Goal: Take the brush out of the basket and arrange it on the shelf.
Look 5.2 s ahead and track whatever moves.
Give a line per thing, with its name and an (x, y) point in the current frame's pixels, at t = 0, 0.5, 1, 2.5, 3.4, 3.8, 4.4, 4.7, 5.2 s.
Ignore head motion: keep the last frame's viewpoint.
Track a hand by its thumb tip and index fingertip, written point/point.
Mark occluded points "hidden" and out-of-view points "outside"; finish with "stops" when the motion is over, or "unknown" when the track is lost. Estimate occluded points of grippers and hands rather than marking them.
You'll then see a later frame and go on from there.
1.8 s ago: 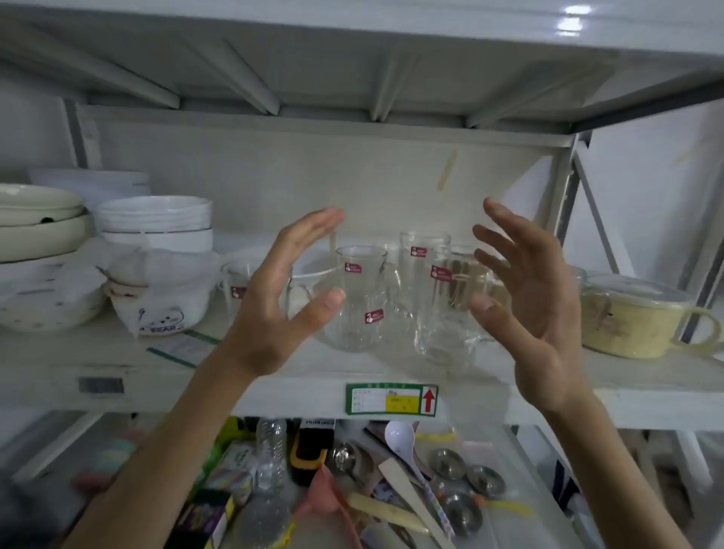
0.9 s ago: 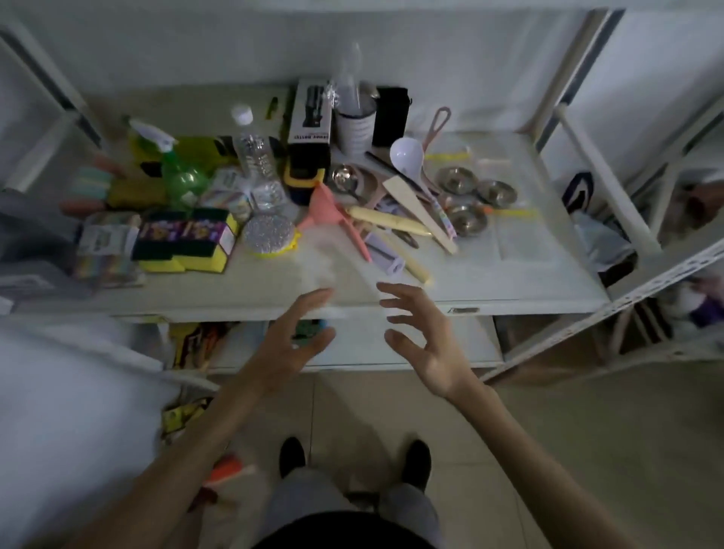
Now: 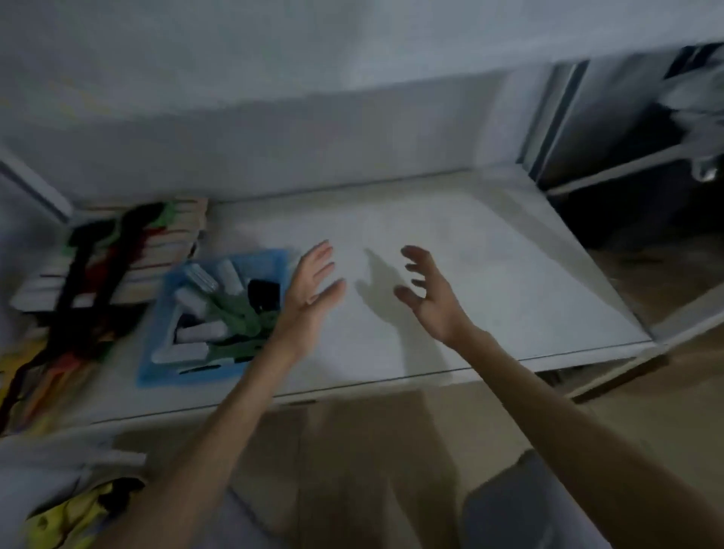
green brush with white bristles: hidden hidden hidden (230, 298) (274, 265) (479, 291) (534, 308) stops
green brush with white bristles: hidden hidden hidden (195, 309) (238, 276) (438, 307) (503, 318) (501, 319) (497, 311)
left hand: (343, 282)/(332, 246) (327, 355)/(311, 314) (221, 347)/(227, 340) (193, 313)/(197, 315) (244, 271)/(249, 281) (439, 306)/(435, 318) (506, 313)/(498, 320) (495, 312)/(491, 316) (279, 284)/(285, 294)
right hand: (396, 286)/(404, 250) (377, 326)/(380, 283) (313, 334)/(301, 327) (236, 320)/(242, 294) (291, 291)/(299, 288) (493, 302)/(499, 307) (544, 327)/(558, 327) (541, 317)/(550, 317) (336, 292)/(335, 298)

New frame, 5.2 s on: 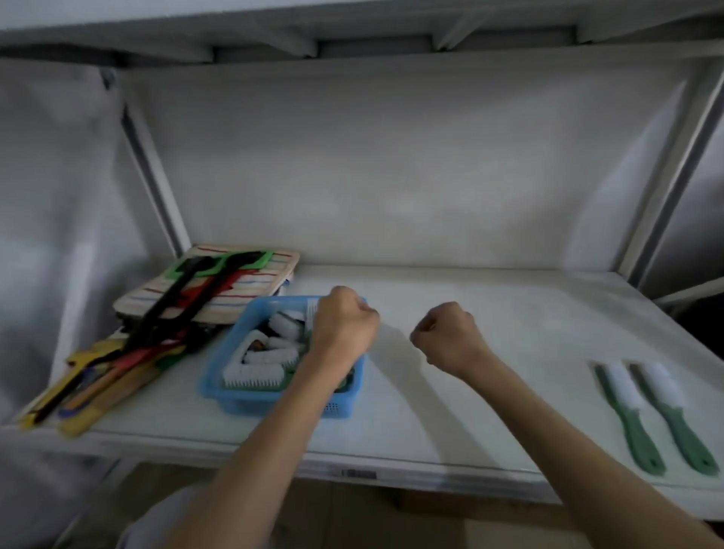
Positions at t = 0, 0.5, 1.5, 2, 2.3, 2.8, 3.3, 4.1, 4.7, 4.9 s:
green brush with white bristles: hidden hidden (497, 341) (578, 393) (575, 400) stops
green brush with white bristles: (312, 319) (311, 336) (444, 320) (532, 393) (541, 396) (537, 389) stops
dark green brush with heart-shaped hole: hidden hidden hidden hidden hidden (304, 339) (300, 342) (358, 295) (537, 380) (521, 376)
green brush with white bristles: hidden hidden (279, 379) (279, 379) (279, 379) (279, 379) (297, 359) (326, 325) (484, 400) (496, 390)
left hand: (366, 312)/(369, 325) (328, 319)/(305, 341) (439, 326)/(434, 332) (530, 393)/(510, 389) (533, 392)/(522, 388) (411, 331)/(399, 342) (306, 374)/(295, 379) (330, 312)/(351, 318) (495, 395)/(498, 406) (504, 401)/(496, 396)
right hand: (423, 336)/(420, 344) (327, 347)/(332, 342) (524, 357)/(522, 365) (598, 404)/(612, 398) (599, 415)/(603, 405) (442, 335)/(443, 342) (322, 351)/(322, 345) (374, 301)/(367, 311) (549, 370)/(547, 380) (531, 378)/(527, 389)

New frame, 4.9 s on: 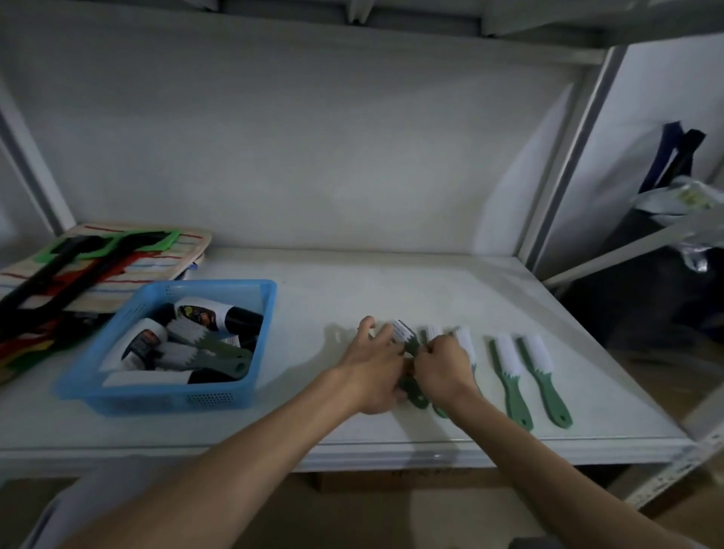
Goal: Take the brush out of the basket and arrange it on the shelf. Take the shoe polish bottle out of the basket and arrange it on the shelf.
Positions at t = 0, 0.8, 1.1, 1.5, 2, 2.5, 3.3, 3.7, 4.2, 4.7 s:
dark green brush with heart-shaped hole: (415, 353) (389, 362) (390, 366) (388, 364) (378, 368) stops
green brush with white bristles: (398, 368) (367, 366) (363, 366) (357, 360) stops
dark green brush with heart-shaped hole: (208, 341) (208, 341) (208, 341) (208, 341) (207, 335) (207, 329) (331, 291) (328, 351) (324, 364) (326, 361)
gray-blue brush with white bristles: (200, 360) (200, 360) (200, 360) (200, 360) (197, 360) (193, 360) (305, 319) (304, 357) (293, 351) (294, 357)
left hand: (404, 378)/(400, 374) (377, 396)/(378, 375) (381, 401)/(376, 383) (371, 390)/(365, 400) (214, 341)/(197, 334) (214, 343)/(196, 350) (311, 322)/(301, 342) (307, 372)/(303, 364) (298, 368)/(285, 343) (139, 321)/(125, 306)
right hand: (430, 355)/(424, 365) (396, 363)/(406, 366) (393, 377)/(398, 376) (385, 369)/(393, 349) (236, 325)/(232, 332) (225, 329)/(223, 335) (330, 293)/(334, 301) (329, 348)/(338, 343) (332, 352)/(329, 343) (236, 298)/(240, 306)

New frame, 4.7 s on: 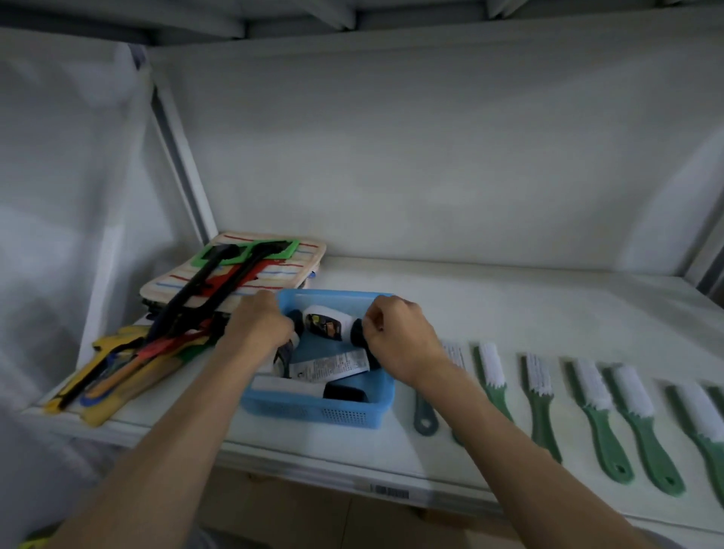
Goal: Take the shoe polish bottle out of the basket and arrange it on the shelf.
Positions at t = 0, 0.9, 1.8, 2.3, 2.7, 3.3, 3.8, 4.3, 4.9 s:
white shoe polish bottle with black cap: (337, 326) (394, 267) (509, 291) (506, 296) stops
white shoe polish bottle with black cap: (283, 345) (303, 347) (465, 275) (463, 292) stops
white shoe polish bottle with black cap: (308, 389) (308, 389) (308, 389) (308, 389) (308, 389) (308, 389) (312, 383) (425, 360) outside
white tube with black cap: (334, 366) (334, 366) (334, 366) (334, 366) (334, 366) (316, 368) (336, 335) (401, 265) (593, 279)
left hand: (282, 328)/(270, 313) (318, 325)/(298, 342) (470, 280)/(454, 264) (462, 293)/(448, 274) (441, 291)/(434, 267) (330, 361)/(336, 365) (326, 346)/(326, 333) (396, 246)/(391, 239) (598, 253)/(585, 247)
right hand: (372, 313)/(374, 321) (401, 258)/(412, 255) (514, 282)/(521, 261) (511, 292)/(523, 269) (534, 290)/(563, 251) (337, 373)/(332, 360) (337, 378)/(330, 367) (455, 313)/(458, 341) outside

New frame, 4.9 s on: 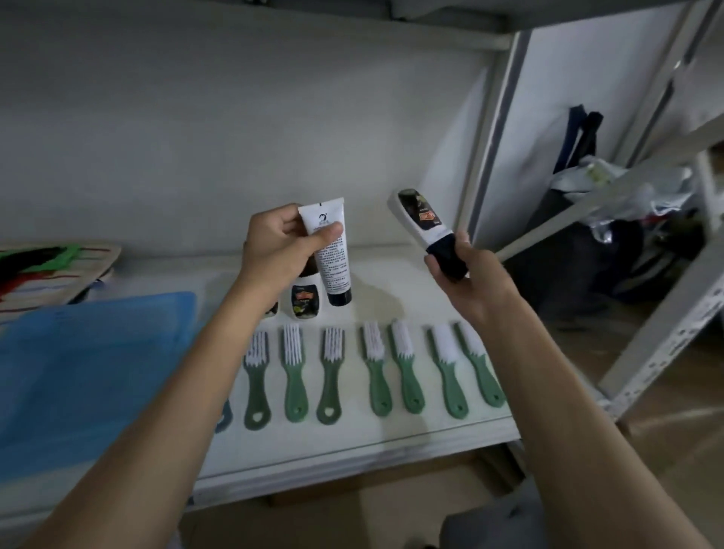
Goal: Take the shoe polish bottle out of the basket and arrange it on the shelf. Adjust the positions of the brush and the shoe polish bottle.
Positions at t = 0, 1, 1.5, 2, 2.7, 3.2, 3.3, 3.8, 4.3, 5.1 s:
green brush with white bristles: (481, 363) (481, 363) (481, 363) (481, 363) (480, 363) (505, 356) (508, 354) (517, 353) stops
green brush with white bristles: (448, 370) (448, 370) (448, 370) (448, 370) (446, 357) (466, 351) stops
green brush with white bristles: (407, 366) (407, 366) (407, 366) (407, 366) (407, 366) (407, 366) (407, 366) (407, 366) (408, 354) (430, 357)
white shoe polish bottle with black cap: (430, 232) (431, 279) stops
white tube with black cap: (330, 251) (367, 282) stops
left hand: (338, 228)/(329, 224) (379, 288)/(368, 271) (379, 302)/(359, 270) (334, 353)/(344, 334) (478, 409)/(466, 362) (493, 388)/(479, 352) (496, 385)/(483, 350) (501, 385)/(484, 351) (411, 389)/(410, 387) (403, 399)/(399, 375)
right hand: (451, 237)/(449, 244) (429, 271)/(445, 247) (430, 290)/(454, 262) (464, 301)/(464, 304) (480, 367)/(496, 362) (504, 353)/(522, 342) (510, 352)/(527, 340) (517, 350)/(533, 342) (417, 361)/(431, 364) (432, 363)/(436, 355)

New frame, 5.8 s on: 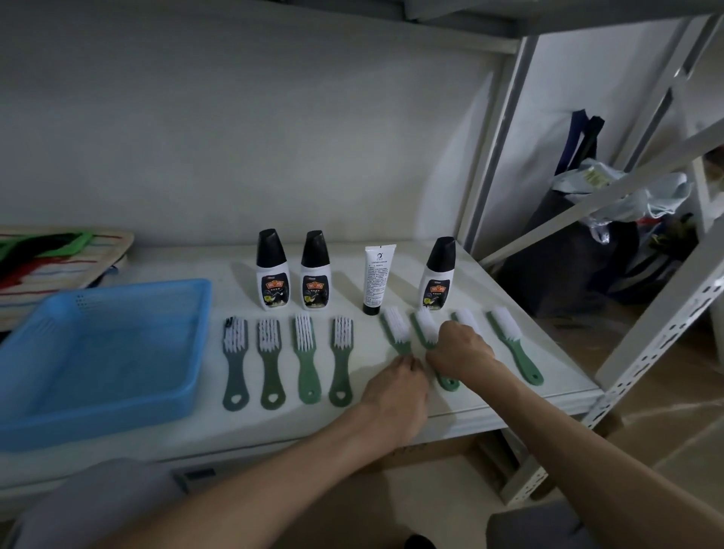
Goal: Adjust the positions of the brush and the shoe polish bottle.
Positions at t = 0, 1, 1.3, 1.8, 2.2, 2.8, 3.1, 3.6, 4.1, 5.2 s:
green brush with white bristles: (403, 345) (386, 348) stops
dark green brush with heart-shaped hole: (342, 360) (349, 359) (364, 323) (312, 347) (308, 352) (310, 353) (313, 353) stops
green brush with white bristles: (307, 358) (315, 356) (353, 356) (362, 339) (362, 344) (362, 352) (357, 344) stops
left hand: (421, 377)/(413, 362) (332, 386)/(327, 349) (371, 388)/(356, 350) (293, 380)/(294, 364) (335, 384)/(321, 343) (323, 384)/(328, 345) (322, 385)/(328, 345) (260, 394)/(247, 350) (234, 407)/(222, 359) (273, 392)/(271, 347)
right hand: (438, 351)/(443, 344) (349, 362)/(361, 354) (371, 328)/(377, 329) (311, 344)/(317, 338) (337, 345)/(343, 330) (368, 360)/(367, 352) (360, 355)/(362, 347) (302, 370)/(318, 347) (313, 370)/(322, 346) (309, 374)/(321, 348)

